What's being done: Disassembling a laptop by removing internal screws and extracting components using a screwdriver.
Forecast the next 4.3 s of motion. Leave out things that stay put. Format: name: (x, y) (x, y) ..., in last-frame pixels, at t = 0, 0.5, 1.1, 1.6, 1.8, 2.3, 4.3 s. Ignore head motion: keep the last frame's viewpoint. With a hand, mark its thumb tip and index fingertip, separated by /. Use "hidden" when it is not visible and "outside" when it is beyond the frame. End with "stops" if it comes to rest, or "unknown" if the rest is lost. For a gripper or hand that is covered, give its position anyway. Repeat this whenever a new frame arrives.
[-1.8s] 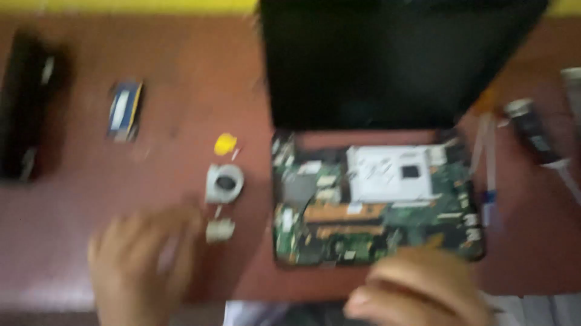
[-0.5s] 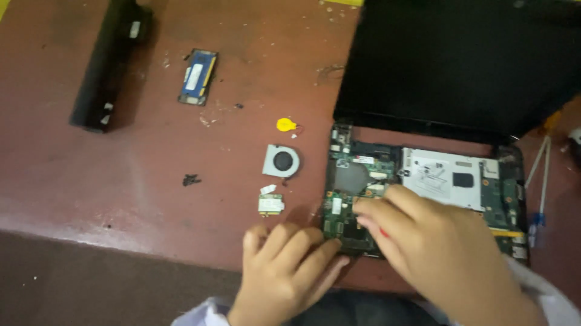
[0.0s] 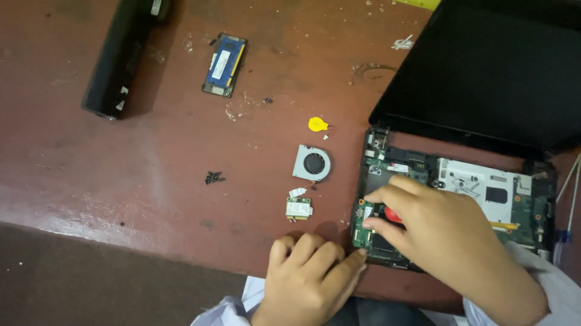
orange screwdriver with red cap: (436, 219) (439, 229) (446, 230) (438, 261) (445, 263) (487, 262) hidden
narrow green circuit board: (364, 224) (366, 224) (374, 222) (366, 257) (332, 243) (270, 197) (249, 199)
left hand: (363, 256)/(361, 252) (354, 258)/(362, 254) (358, 256)/(359, 259) (364, 267)/(357, 256) (324, 253)/(322, 240) (263, 204)/(262, 194) (400, 231)/(411, 237)
right hand: (370, 226)/(376, 204) (372, 249)/(377, 198) (375, 250)/(384, 202) (373, 279)/(367, 230) (369, 289)/(372, 223) (432, 280)/(456, 206) unknown

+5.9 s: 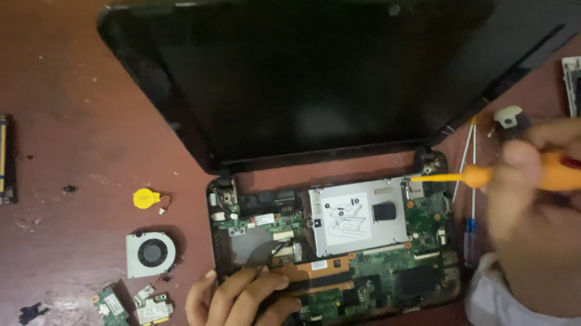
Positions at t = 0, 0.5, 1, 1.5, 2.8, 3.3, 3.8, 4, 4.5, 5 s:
orange screwdriver with red cap: (508, 174) (499, 186) (498, 184) (506, 194) (520, 194) (520, 190) (528, 188) (531, 206) (526, 192) (525, 175)
left hand: (288, 290)/(297, 302) outside/(297, 308) outside/(297, 320) outside/(298, 321) outside/(300, 319) stops
right hand: (523, 148)/(522, 150) (478, 178)/(481, 206) (502, 189)/(494, 156) (529, 162)/(508, 136) (528, 178)/(560, 144) (551, 175)/(574, 138) (577, 183)/outside (556, 212)/(575, 177) (563, 171)/outside (577, 173)/(578, 121)

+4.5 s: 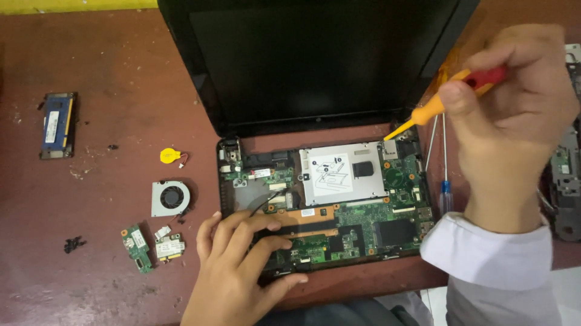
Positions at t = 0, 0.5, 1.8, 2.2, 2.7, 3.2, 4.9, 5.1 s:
orange screwdriver with red cap: (438, 104) (439, 96) (442, 94) (446, 95) (449, 100) (508, 152) hidden hidden
left hand: (306, 276)/(284, 245) (306, 276)/(285, 245) (306, 275)/(284, 244) (306, 275)/(284, 245) (305, 276)/(285, 243) (331, 302)/(306, 254) (115, 114)/(124, 87) (291, 194)/(281, 130)
right hand: (450, 78)/(477, 62) (463, 82)/(468, 53) (470, 79)/(486, 44) (474, 89)/(480, 49) (445, 88)/(487, 58) (566, 139)/outside unknown

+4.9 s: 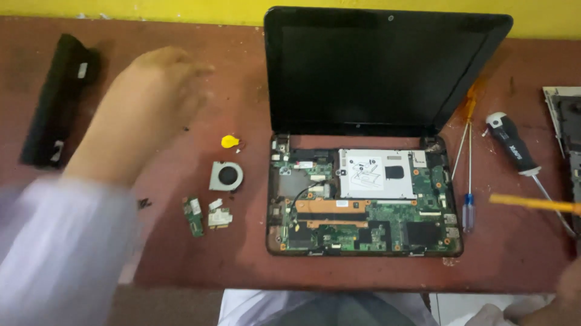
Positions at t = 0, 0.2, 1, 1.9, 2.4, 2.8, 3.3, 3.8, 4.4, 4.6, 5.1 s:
orange screwdriver with red cap: hidden hidden (490, 178) (483, 176) (489, 176) (493, 179) (472, 211) (469, 177) (465, 179) (469, 182) (473, 180)
left hand: (200, 97)/(209, 78) (340, 166)/(339, 115) (323, 247)/(306, 230) (323, 246)/(307, 231) (323, 245)/(308, 228) (323, 244)/(307, 228) (324, 246)/(306, 228) (322, 250)/(305, 230) (320, 254)/(305, 234) (321, 252)/(306, 233) (323, 249)/(307, 232)

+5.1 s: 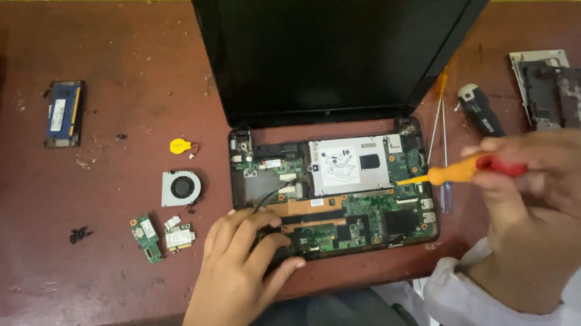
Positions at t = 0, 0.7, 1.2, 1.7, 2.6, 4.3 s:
left hand: (301, 259)/(283, 242) (302, 259)/(283, 237) (303, 260)/(267, 211) (309, 267)/(267, 206) (307, 265)/(268, 208) (308, 265)/(271, 207)
right hand: (480, 164)/(500, 156) (492, 178)/(500, 166) (500, 174)/(511, 162) (511, 181)/(506, 171) (480, 170)/(495, 156) unknown

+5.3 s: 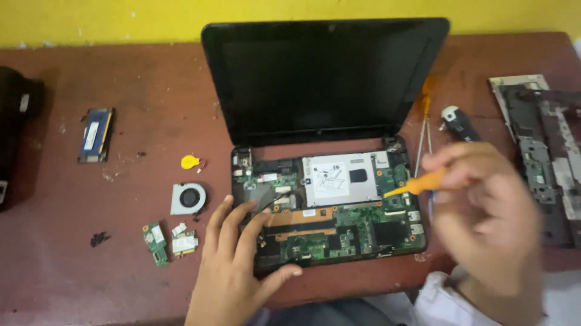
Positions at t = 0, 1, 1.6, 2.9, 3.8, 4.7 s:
orange screwdriver with red cap: (425, 183) (448, 207) (401, 232) (490, 236) (492, 233) (356, 163)
left hand: (300, 267)/(266, 211) (338, 275)/(316, 229) (305, 274)/(296, 274) (143, 104)/(161, 113) (153, 111)/(165, 111) (286, 243)/(270, 211)
right hand: (435, 184)/(442, 182) (471, 207)/(507, 182) (428, 237)/(469, 208) (526, 254)/(524, 229) (524, 263)/(514, 233) (366, 170)/(386, 126)

